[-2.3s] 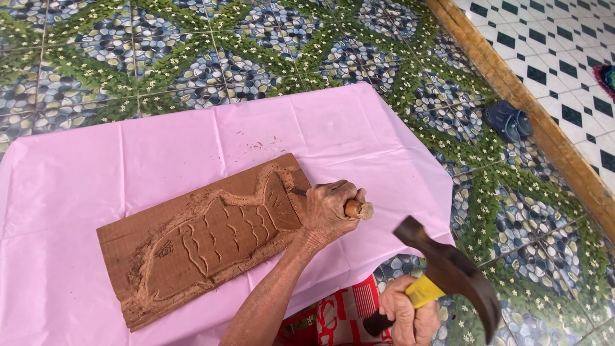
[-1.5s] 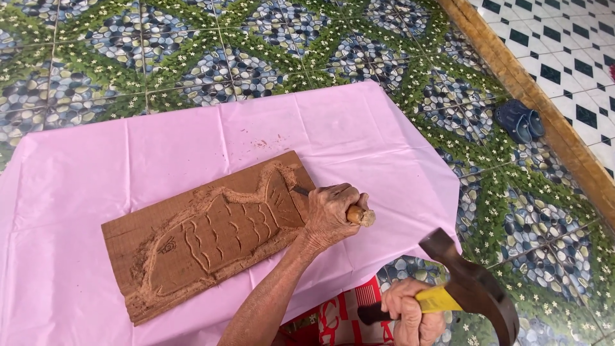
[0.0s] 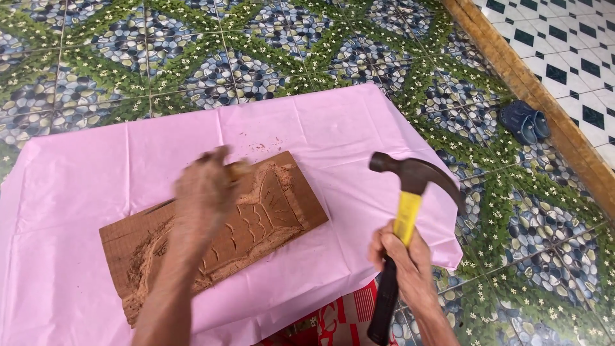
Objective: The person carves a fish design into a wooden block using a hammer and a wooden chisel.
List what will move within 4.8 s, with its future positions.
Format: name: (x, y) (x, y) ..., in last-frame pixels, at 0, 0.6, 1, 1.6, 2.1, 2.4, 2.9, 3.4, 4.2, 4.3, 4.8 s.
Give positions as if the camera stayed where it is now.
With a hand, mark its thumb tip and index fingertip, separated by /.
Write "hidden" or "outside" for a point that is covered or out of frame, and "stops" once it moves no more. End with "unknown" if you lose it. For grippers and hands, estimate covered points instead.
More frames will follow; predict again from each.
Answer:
claw hammer with yellow and black handle: (406, 219) (348, 207) (355, 207) (383, 210) (423, 233) (424, 237) (445, 263) (423, 266) (428, 273) (403, 261) (399, 262)
chisel with wooden handle: (209, 183) (102, 249) (112, 217) (328, 212) (342, 209) (340, 205) (332, 190) (330, 186) (335, 189) stops
wooden block with fish carving: (213, 237) (223, 233) (228, 219) (220, 223) stops
left hand: (246, 162)/(228, 153) (132, 214)/(119, 218) (149, 187)/(135, 195) (372, 208)/(348, 214) (371, 197)/(357, 210) (365, 192)/(353, 205) (363, 170)/(343, 192) (356, 168)/(343, 187) (361, 171)/(348, 190) stops
right hand: (386, 237)/(381, 236) (337, 209)/(333, 207) (344, 208)/(339, 205) (370, 224)/(365, 213) (407, 247)/(400, 241) (406, 251)/(400, 246) (417, 271)/(409, 264) (396, 270)/(395, 270) (400, 276)/(395, 267) (383, 273)/(379, 269) (382, 274)/(377, 267)

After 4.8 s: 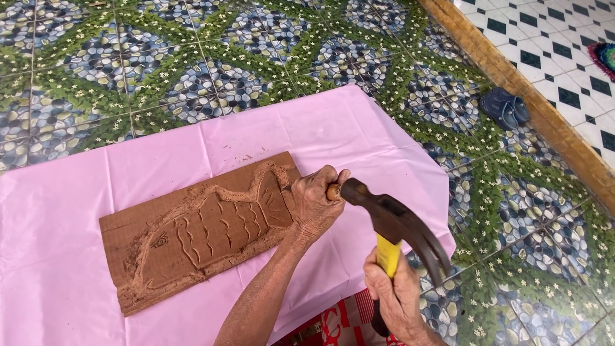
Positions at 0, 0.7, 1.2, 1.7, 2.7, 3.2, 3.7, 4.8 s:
claw hammer with yellow and black handle: (388, 255) (386, 259) (391, 268) (411, 269) (398, 259) (401, 254) (410, 240) (387, 218)
chisel with wooden handle: (320, 190) (321, 194) (323, 195) (300, 177) (284, 146) (294, 147) (301, 155) (301, 162)
left hand: (346, 172)/(334, 188) (349, 177)/(335, 195) (348, 179)/(335, 197) (331, 166)/(322, 182) (306, 140)/(302, 132) (317, 144)/(311, 129) (330, 153)/(320, 141) (334, 162)/(306, 169)
right hand: (373, 268)/(367, 262) (369, 272)/(365, 270) (374, 280)/(369, 278) (388, 280)/(382, 282) (386, 271)/(378, 267) (389, 267)/(381, 262) (395, 254)/(386, 248) (368, 234)/(366, 224)

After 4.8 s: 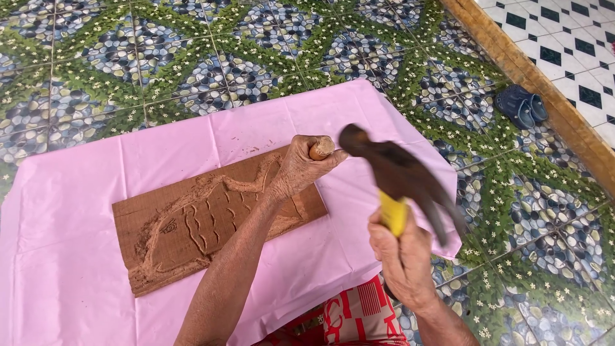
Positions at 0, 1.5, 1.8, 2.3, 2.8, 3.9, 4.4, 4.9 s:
claw hammer with yellow and black handle: (394, 213) (392, 225) (373, 219) (380, 224) (379, 233) (388, 228) (401, 226) (370, 211)
chisel with wooden handle: (309, 157) (298, 167) (292, 165) (286, 162) (293, 166) (289, 165) (290, 165) (295, 166)
left hand: (342, 157)/(314, 163) (329, 166)/(302, 176) (321, 169)/(317, 157) (316, 156)/(300, 168) (319, 166)/(309, 172) (319, 160)/(310, 168) (321, 160)/(306, 169) (327, 167)/(317, 172)
right hand: (374, 229)/(372, 219) (373, 238)/(369, 236) (366, 238)/(358, 225) (381, 237)/(361, 237) (373, 244)/(360, 245) (385, 245)/(367, 247) (398, 241)/(378, 241) (373, 232)/(357, 227)

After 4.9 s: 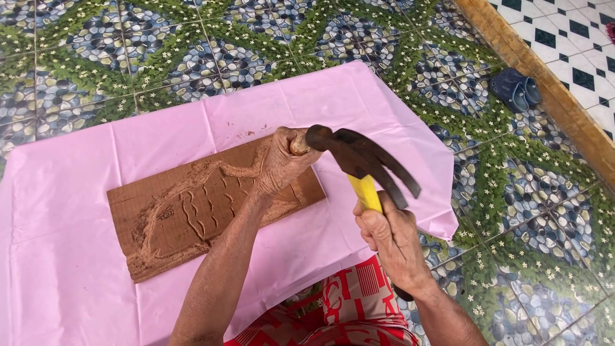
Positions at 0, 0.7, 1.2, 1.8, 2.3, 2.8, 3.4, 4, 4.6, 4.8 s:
claw hammer with yellow and black handle: (367, 195) (388, 220) (370, 192) (394, 216) (412, 214) (407, 210) (404, 210) (404, 214) (354, 195) (394, 214)
chisel with wooden handle: (292, 152) (302, 154) (301, 148) (300, 151) (286, 142) (288, 145) (294, 146) (311, 156) stops
left hand: (324, 152)/(314, 157) (325, 158)/(311, 159) (331, 155)/(332, 140) (328, 152)/(319, 155) (317, 134)/(302, 145) (319, 137)/(298, 152) (324, 140)/(302, 151) (340, 153)/(325, 161) (345, 159)/(342, 153) (339, 153)/(333, 156)
right hand: (371, 215)/(354, 211) (381, 243)/(372, 229) (371, 213)/(358, 216) (389, 231)/(369, 235) (412, 229)/(384, 233) (405, 227)/(381, 226) (402, 230)/(378, 228) (395, 232)/(378, 235) (354, 216)/(340, 218) (382, 235)/(367, 237)

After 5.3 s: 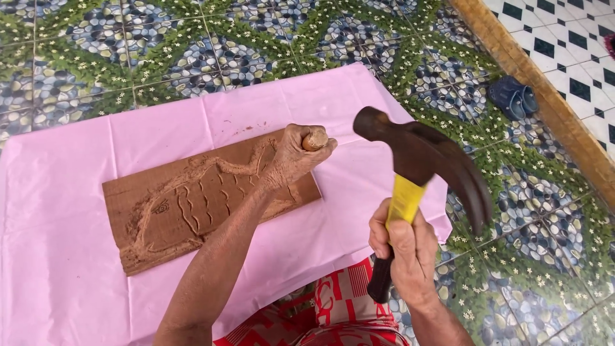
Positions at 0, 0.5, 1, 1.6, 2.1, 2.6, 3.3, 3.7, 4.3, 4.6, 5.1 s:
claw hammer with yellow and black handle: (405, 202) (409, 207) (423, 223) (393, 215) (385, 211) (375, 195) (404, 211) (435, 222) (416, 225) (425, 211) (432, 189)
chisel with wooden handle: (304, 147) (306, 149) (306, 152) (307, 153) (307, 154) (309, 153) (305, 140) (315, 162) (298, 153) (300, 151) (297, 147)
left hand: (332, 145)/(317, 155) (335, 149)/(314, 159) (336, 153)/(317, 161) (336, 154)/(322, 160) (335, 158)/(315, 161) (335, 159)/(337, 150) (333, 148)/(314, 146) (341, 168)/(339, 166) (329, 155)/(307, 162) (330, 153)/(309, 162) (327, 148)/(304, 158)
right hand: (396, 221)/(378, 225) (398, 228)/(377, 226) (412, 240)/(385, 227) (380, 234)/(366, 239) (377, 230)/(362, 230) (373, 218)/(358, 218) (400, 230)/(379, 230) (422, 237)/(399, 234) (400, 239)/(383, 239) (413, 231)/(393, 231) (421, 216)/(401, 216)

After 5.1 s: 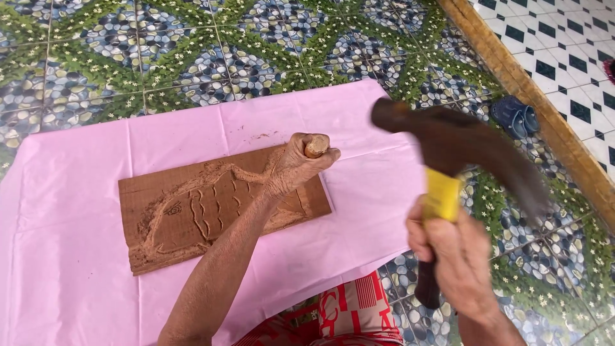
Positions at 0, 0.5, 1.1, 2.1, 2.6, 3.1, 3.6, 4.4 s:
claw hammer with yellow and black handle: (441, 197) (423, 192) (437, 180) (448, 217) (434, 221) (430, 178) (409, 97) (384, 132)
chisel with wooden handle: (307, 154) (308, 154) (309, 156) (344, 203) (310, 159) (306, 137) (310, 137) (305, 135)
left hand: (336, 156)/(313, 165) (335, 154)/(326, 163) (336, 157)/(310, 163) (381, 210)/(360, 216) (341, 157)/(317, 166) (334, 134)/(318, 140) (334, 138)/(320, 143) (328, 136)/(317, 141)
right hand: (430, 223)/(410, 223) (422, 218)/(402, 216) (426, 206)/(409, 207) (445, 234)/(424, 230) (431, 237)/(413, 236) (430, 201)/(410, 201) (417, 124)/(403, 145) (391, 142)/(382, 169)

